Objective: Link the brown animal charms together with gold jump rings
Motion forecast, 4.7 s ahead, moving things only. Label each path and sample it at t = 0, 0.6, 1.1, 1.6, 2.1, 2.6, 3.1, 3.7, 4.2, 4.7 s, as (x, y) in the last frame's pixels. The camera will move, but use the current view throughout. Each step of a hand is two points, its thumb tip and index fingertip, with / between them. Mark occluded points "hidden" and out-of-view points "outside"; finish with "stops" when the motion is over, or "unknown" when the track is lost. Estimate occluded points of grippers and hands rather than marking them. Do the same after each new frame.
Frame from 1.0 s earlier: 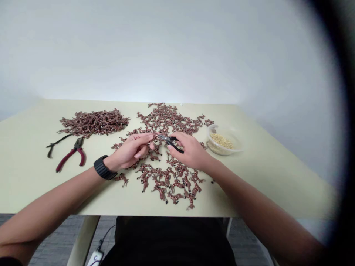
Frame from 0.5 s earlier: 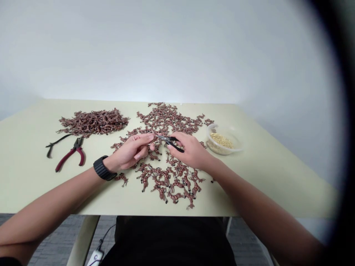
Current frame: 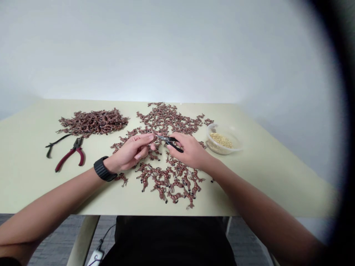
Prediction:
left hand: (153, 137)/(160, 138) (148, 146)/(156, 136) (153, 136)/(158, 137) (155, 138)/(160, 132) (150, 140)/(154, 127) (154, 137)/(160, 133) (151, 143)/(155, 127) (154, 136)/(159, 129) (154, 137)/(160, 130) (148, 146)/(156, 136)
right hand: (169, 147)/(171, 147) (166, 142)/(167, 156) (168, 144)/(170, 144) (166, 146)/(169, 147) (169, 138)/(169, 151) (168, 145)/(169, 144) (167, 141)/(169, 152) (168, 144)/(169, 141) (167, 145)/(169, 143) (167, 141)/(167, 155)

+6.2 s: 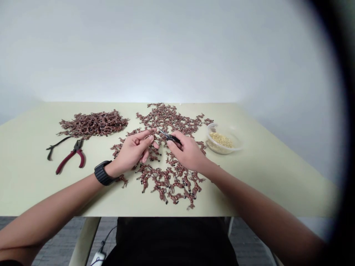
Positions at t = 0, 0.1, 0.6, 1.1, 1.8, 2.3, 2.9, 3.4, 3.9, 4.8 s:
black-handled pliers: (170, 137) (169, 139) (167, 142) (170, 138) (169, 142) (163, 146) (170, 138) stops
left hand: (155, 139)/(158, 130) (154, 138)/(159, 130) (154, 142)/(157, 129) (153, 138)/(159, 137) (152, 138)/(159, 138) (150, 145)/(154, 130) (154, 139)/(159, 134) (155, 140)/(159, 131) (151, 141)/(153, 127) (155, 141)/(159, 131)
right hand: (168, 142)/(171, 145) (167, 145)/(170, 145) (166, 145)/(169, 150) (168, 143)/(171, 144) (168, 148)/(171, 147) (163, 143)/(163, 155) (169, 143)/(170, 143) (165, 147)/(168, 149) (168, 140)/(169, 151) (169, 147)/(169, 145)

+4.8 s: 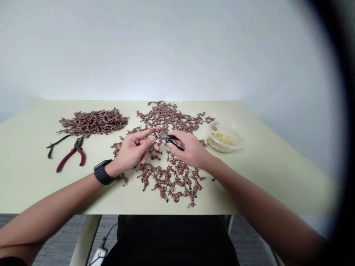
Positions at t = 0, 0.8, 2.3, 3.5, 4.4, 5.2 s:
left hand: (156, 139)/(159, 129) (157, 143)/(160, 130) (152, 138)/(160, 133) (153, 142)/(151, 139) stops
right hand: (169, 145)/(170, 143) (172, 138)/(175, 151) (169, 146)/(170, 145) (168, 144)/(168, 147) (167, 144)/(169, 156) (170, 140)/(171, 144)

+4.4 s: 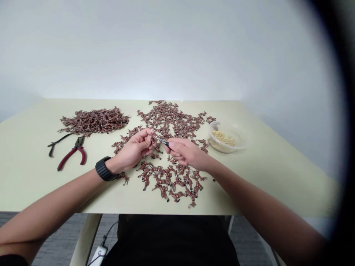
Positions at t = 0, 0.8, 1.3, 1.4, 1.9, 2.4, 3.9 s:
black-handled pliers: (167, 143) (173, 135) (167, 143) (167, 143) (167, 141) (163, 148) (168, 141)
left hand: (155, 141)/(153, 138) (153, 145)/(154, 139) (156, 148)/(155, 145) (156, 148)/(155, 146) (153, 137)/(162, 135) (150, 141)/(156, 131) (155, 140)/(161, 137)
right hand: (168, 144)/(170, 155) (171, 140)/(172, 144) (166, 149)/(166, 145) (166, 149)/(166, 146) (167, 147)/(167, 145) (163, 146)/(163, 158) (167, 147)/(166, 144)

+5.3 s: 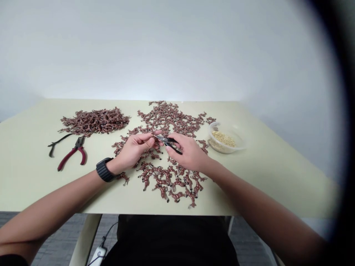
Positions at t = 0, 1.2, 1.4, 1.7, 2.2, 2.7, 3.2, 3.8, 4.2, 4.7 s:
left hand: (156, 141)/(161, 139) (152, 140)/(158, 132) (155, 138)/(160, 140) (156, 140)/(157, 145) (155, 142)/(160, 136) (154, 138)/(160, 134) (156, 140)/(162, 134) (154, 142)/(160, 135) (153, 139)/(158, 129) (156, 139)/(163, 134)
right hand: (167, 148)/(167, 146) (167, 143)/(168, 153) (166, 146)/(168, 145) (166, 147)/(167, 145) (165, 145)/(167, 152) (168, 141)/(169, 148) (167, 146)/(167, 145) (166, 145)/(169, 153) (167, 143)/(169, 152) (167, 147)/(167, 145)

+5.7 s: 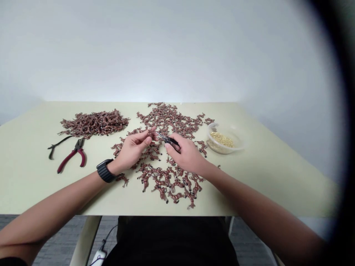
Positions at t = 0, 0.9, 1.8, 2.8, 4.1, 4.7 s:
black-handled pliers: (169, 140) (164, 149) (167, 143) (167, 141) (177, 143) (177, 143)
left hand: (154, 140)/(158, 133) (149, 142)/(158, 132) (154, 142)/(159, 132) (156, 141)/(160, 136) (139, 133)/(139, 132) (136, 135)/(140, 137)
right hand: (166, 145)/(169, 148) (164, 145)/(166, 158) (166, 148)/(167, 148) (168, 141)/(170, 152) (183, 129)/(183, 127) (213, 137)/(214, 138)

